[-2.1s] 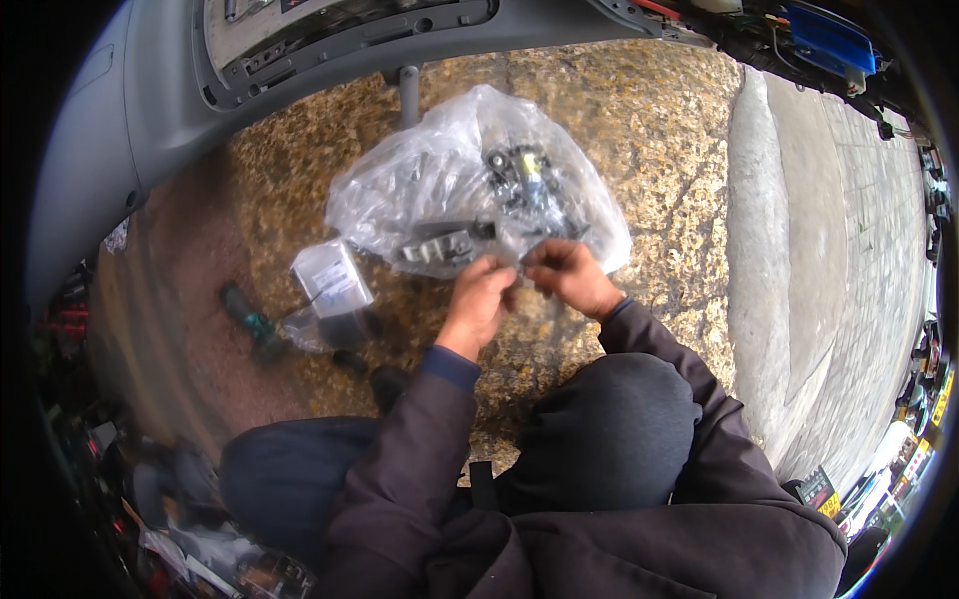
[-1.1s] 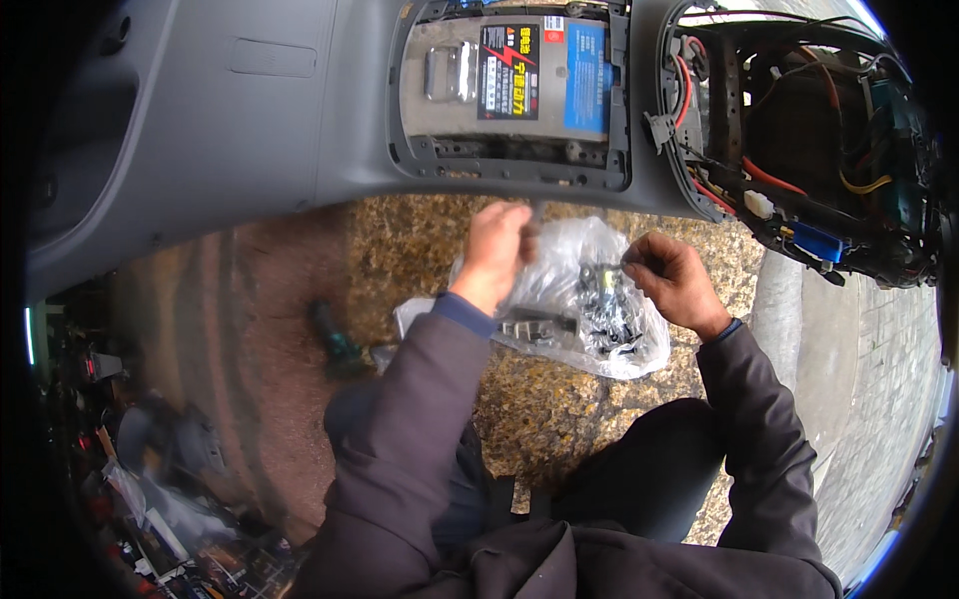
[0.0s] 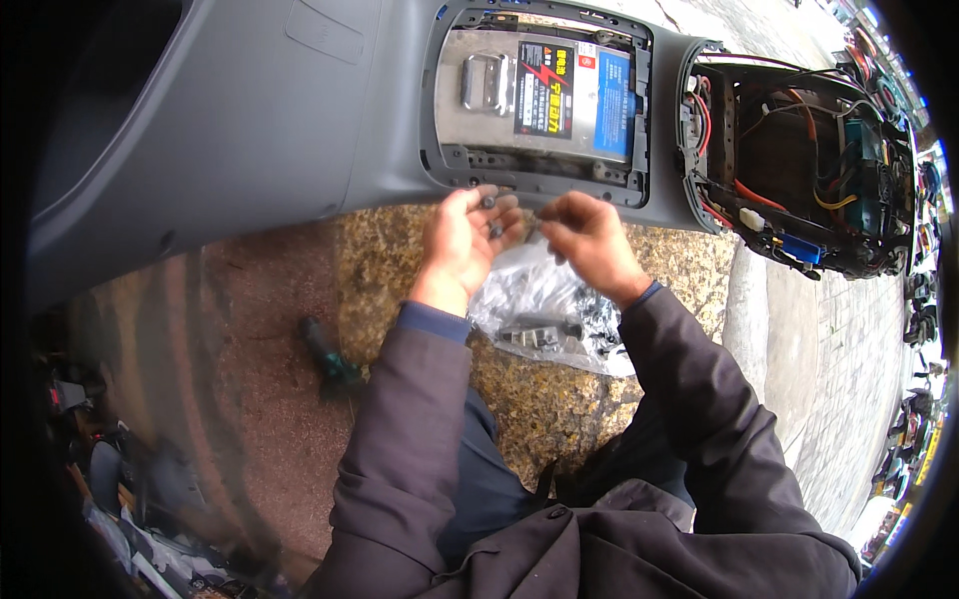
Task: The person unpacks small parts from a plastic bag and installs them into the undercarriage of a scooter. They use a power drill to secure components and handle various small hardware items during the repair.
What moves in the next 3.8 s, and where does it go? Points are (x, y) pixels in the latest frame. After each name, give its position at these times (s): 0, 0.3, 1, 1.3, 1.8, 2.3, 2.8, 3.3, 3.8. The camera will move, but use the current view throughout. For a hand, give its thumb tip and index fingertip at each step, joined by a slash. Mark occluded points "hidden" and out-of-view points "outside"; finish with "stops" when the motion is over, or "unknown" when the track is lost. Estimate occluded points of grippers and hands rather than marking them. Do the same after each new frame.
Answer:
handful of small metal bolts: (491, 217) (494, 213) hidden hidden hidden hidden hidden hidden (453, 219)
small silver bolt: hidden hidden hidden (467, 161) (458, 149) hidden hidden hidden (448, 147)
left hand: (471, 191)/(493, 191) (466, 184)/(494, 187) (457, 183)/(489, 180) (444, 186)/(469, 184) (432, 188)/(465, 186) (430, 185)/(463, 186) (427, 187)/(461, 183) (425, 187)/(459, 185) (418, 189)/(453, 187)
right hand: (541, 226)/(540, 222) (519, 230)/(516, 222) (491, 190)/(489, 184) (478, 159)/(476, 151) (471, 149)/(468, 144) (471, 149)/(476, 146) (461, 149)/(481, 155) (463, 151)/(476, 149) (455, 155)/(479, 158)

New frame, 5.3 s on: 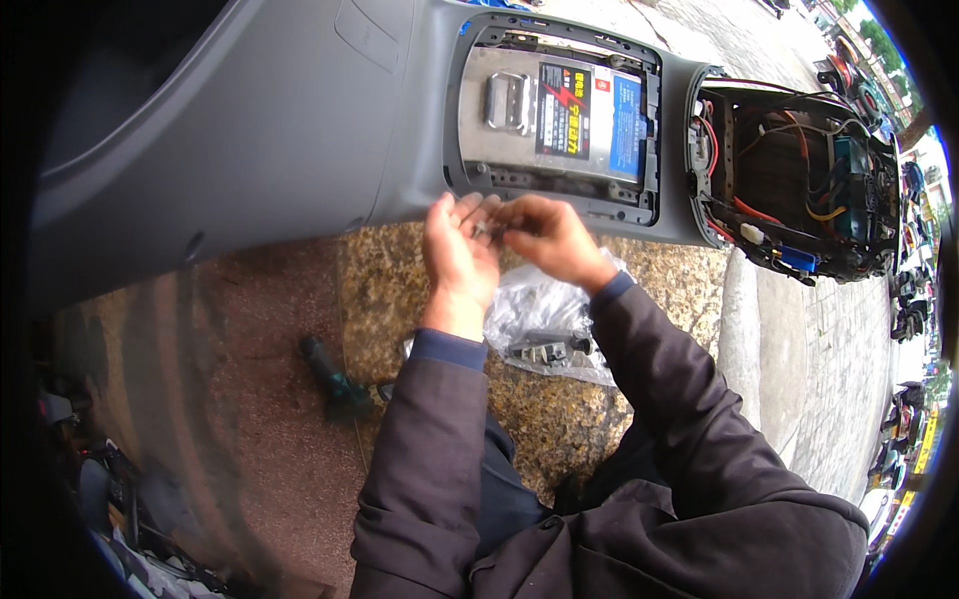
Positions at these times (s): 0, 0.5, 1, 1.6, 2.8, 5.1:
handful of small metal bolts: (482, 226) (480, 228) (478, 231) (480, 208) (487, 261) (501, 246)
small metal bolt: hidden hidden (520, 81) (495, 208) (497, 27) hidden
left hand: (442, 195)/(479, 194) (449, 193)/(482, 193) (438, 194)/(471, 197) (450, 189)/(481, 179) (474, 233)/(501, 229) (492, 224)/(510, 220)
right hand: (505, 238)/(496, 223) (498, 214)/(494, 204) (519, 88)/(514, 86) (506, 221)/(500, 207) (494, 31)/(493, 31) (530, 84)/(536, 76)

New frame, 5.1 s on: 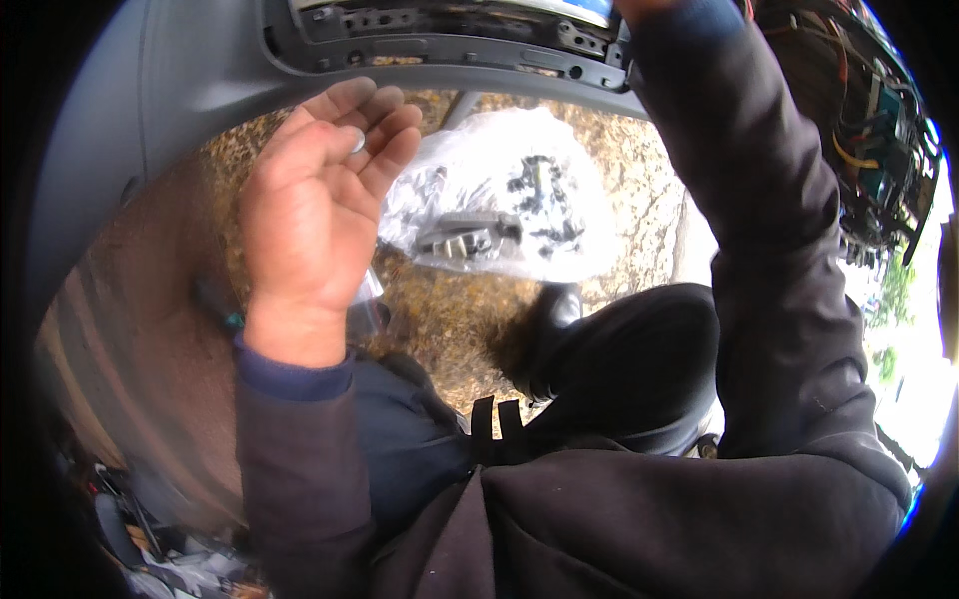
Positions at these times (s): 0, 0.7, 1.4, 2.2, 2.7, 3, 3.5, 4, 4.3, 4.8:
handful of small metal bolts: (357, 141) (550, 117) hidden hidden hidden hidden hidden hidden hidden hidden
bolt with washer: hidden hidden (597, 194) (636, 125) (628, 72) hidden hidden hidden hidden hidden
left hand: (334, 108)/(372, 91) (565, 84)/(577, 89) (588, 170)/(593, 173) (595, 82)/(591, 103) (589, 86)/(586, 93) (586, 81)/(583, 100) (590, 91)/(585, 97) (589, 87)/(588, 95) (585, 91)/(587, 98) (591, 78)/(598, 82)
right hand: outside (555, 198)/(554, 193) (613, 197)/(606, 195) (636, 128)/(633, 124) (632, 73)/(638, 65) (615, 74)/(622, 70) (616, 62)/(622, 63) (612, 62)/(623, 66) (609, 60)/(625, 67) (604, 62)/(623, 51)

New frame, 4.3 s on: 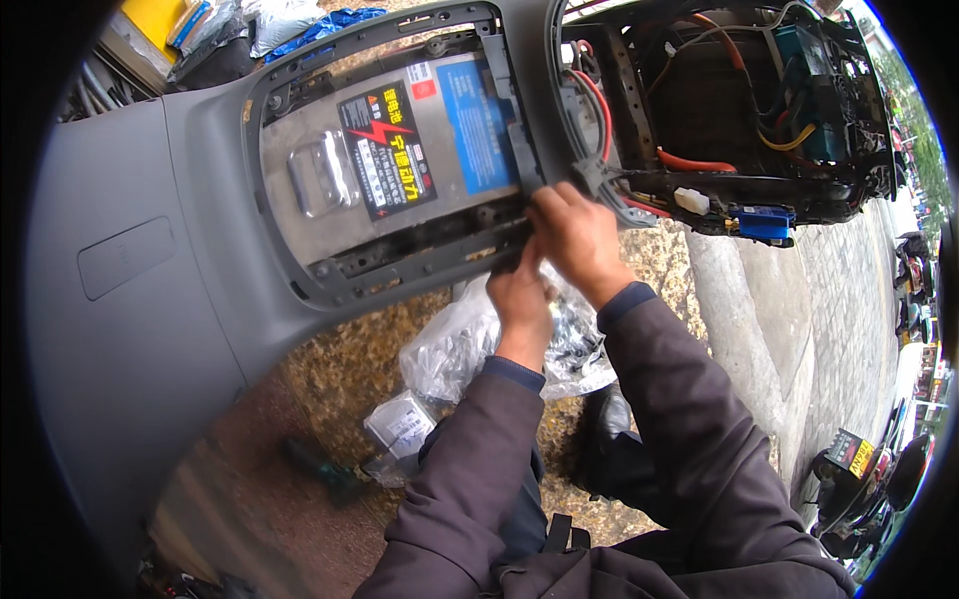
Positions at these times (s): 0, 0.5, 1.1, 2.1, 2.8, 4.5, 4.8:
left hand: (534, 240)/(540, 242) (530, 230)/(539, 229) (528, 230)/(535, 233) (525, 229)/(526, 235) (525, 229)/(528, 235) (540, 246)/(541, 253) (528, 268)/(531, 266)

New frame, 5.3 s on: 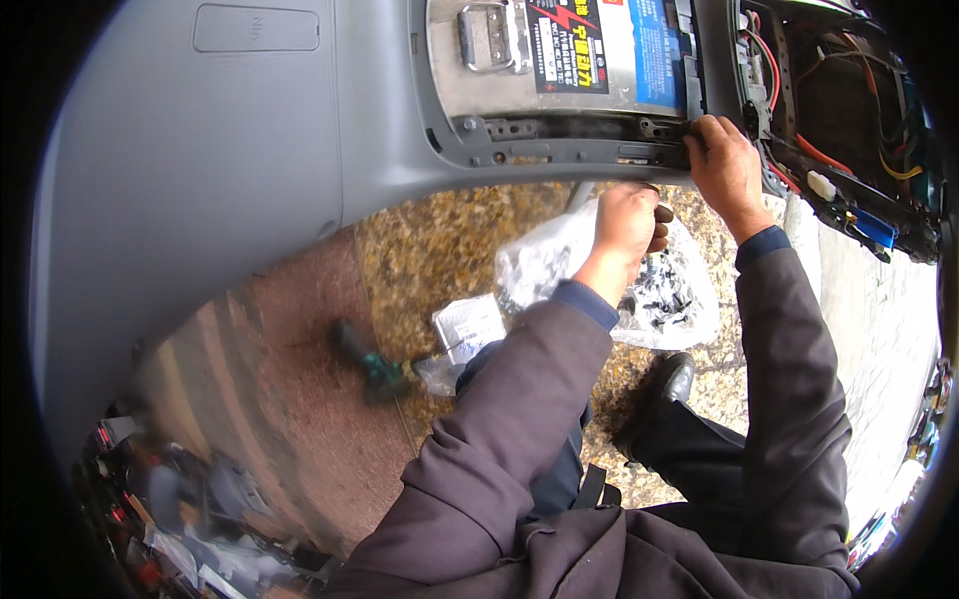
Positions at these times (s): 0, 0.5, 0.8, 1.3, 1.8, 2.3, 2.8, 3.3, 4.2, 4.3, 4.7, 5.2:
handful of small metal bolts: hidden hidden hidden (664, 241) (554, 271) (566, 269) hidden hidden hidden hidden hidden hidden
left hand: (653, 192)/(662, 199) (663, 169)/(686, 191) (719, 199)/(731, 226) (673, 196)/(686, 214) (545, 211)/(568, 212) (563, 215)/(583, 215) (643, 257)/(650, 258) (684, 280)/(686, 283) (400, 407)/(407, 409) (405, 398)/(411, 400) (409, 395)/(416, 398) (424, 396)/(426, 396)
right hand: (692, 138)/(697, 131) (666, 213)/(671, 200) (712, 248)/(713, 229) (702, 236)/(701, 221) (672, 265)/(668, 264) (674, 279)/(671, 275) (667, 266)/(664, 259) (662, 237)/(662, 224) (621, 153)/(618, 108) (623, 149)/(621, 107) (625, 148)/(629, 112) (629, 145)/(632, 108)

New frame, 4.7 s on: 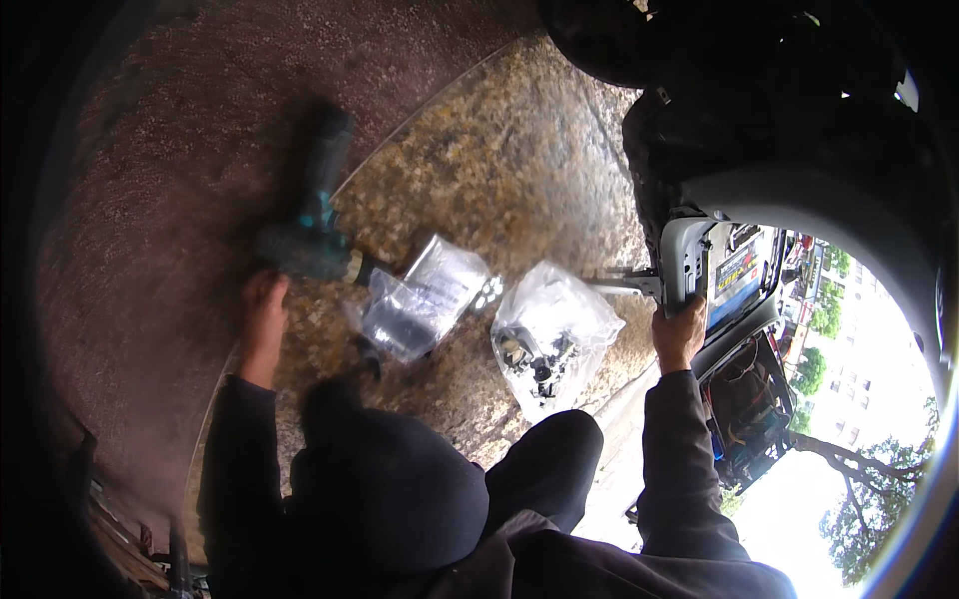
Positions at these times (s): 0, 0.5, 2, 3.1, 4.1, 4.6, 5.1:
left hand: (276, 273)/(280, 283) (270, 278)/(266, 278) (243, 263)/(241, 261) (265, 294)/(253, 285) (255, 285)/(237, 275) (231, 247)/(229, 240) (403, 307)/(413, 290)
right hand: (665, 307)/(690, 301) (668, 309)/(693, 301) (670, 304)/(686, 298) (666, 312)/(694, 305) (674, 305)/(692, 301) (668, 332)/(695, 326) (555, 387)/(553, 380)

